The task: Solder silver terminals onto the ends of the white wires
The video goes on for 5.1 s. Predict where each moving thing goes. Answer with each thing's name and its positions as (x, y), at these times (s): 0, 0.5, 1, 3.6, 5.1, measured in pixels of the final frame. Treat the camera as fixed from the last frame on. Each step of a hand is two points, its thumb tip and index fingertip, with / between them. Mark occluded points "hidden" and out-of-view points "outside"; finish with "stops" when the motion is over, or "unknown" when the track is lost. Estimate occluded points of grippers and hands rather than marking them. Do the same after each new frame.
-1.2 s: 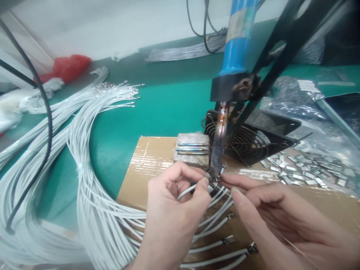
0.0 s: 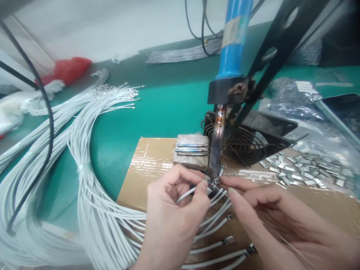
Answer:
thin solder wire: hidden hidden (282, 239) hidden (275, 244)

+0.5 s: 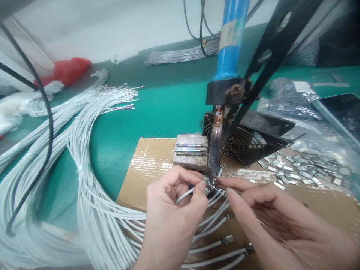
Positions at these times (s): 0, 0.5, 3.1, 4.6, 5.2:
thin solder wire: hidden (280, 237) hidden (273, 242) (275, 240)

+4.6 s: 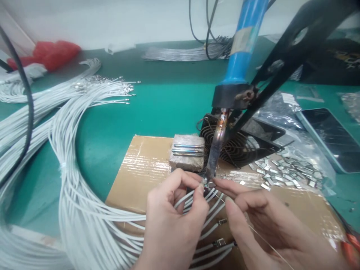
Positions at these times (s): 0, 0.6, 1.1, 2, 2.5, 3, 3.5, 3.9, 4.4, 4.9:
thin solder wire: (263, 239) (266, 237) (265, 237) (264, 236) (265, 236) (265, 237) (264, 236) (263, 236) (262, 236) (292, 237)
right hand: (223, 205)/(227, 218) (228, 196)/(227, 214) (226, 197)/(229, 215) (224, 200)/(228, 215) (224, 198)/(228, 213) (223, 199)/(226, 212) (222, 199)/(227, 211) unknown

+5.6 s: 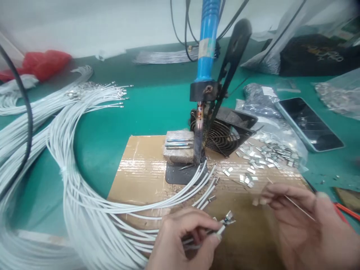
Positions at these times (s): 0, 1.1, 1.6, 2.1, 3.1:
white wire: (190, 241) hidden (196, 230) hidden hidden
white wire: hidden hidden (185, 196) (196, 202) (186, 231)
thin solder wire: (295, 204) hidden (320, 231) (300, 228) (258, 243)
small silver terminal: (223, 226) hidden (212, 220) (212, 220) hidden
small silver terminal: hidden (242, 178) (244, 178) (246, 192) (211, 211)

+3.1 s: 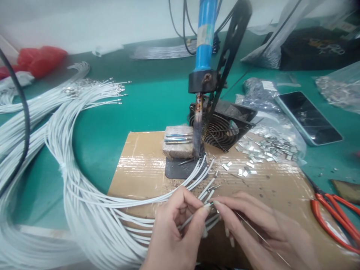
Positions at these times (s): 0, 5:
white wire: (186, 223) (185, 211)
left hand: (218, 204)/(202, 219) (213, 203)/(202, 207)

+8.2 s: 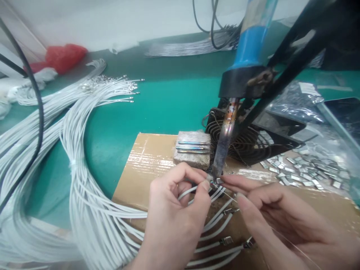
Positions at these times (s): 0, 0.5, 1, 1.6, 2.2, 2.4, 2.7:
thin solder wire: (281, 237) (285, 238) (289, 240) (284, 241) (292, 241) (289, 240) (283, 237)
left hand: (209, 179)/(211, 191) (213, 179)/(212, 189) (210, 180)/(211, 190) (213, 186)/(212, 192) (213, 190)/(212, 192) (212, 189)/(211, 193) (212, 187)/(211, 192)

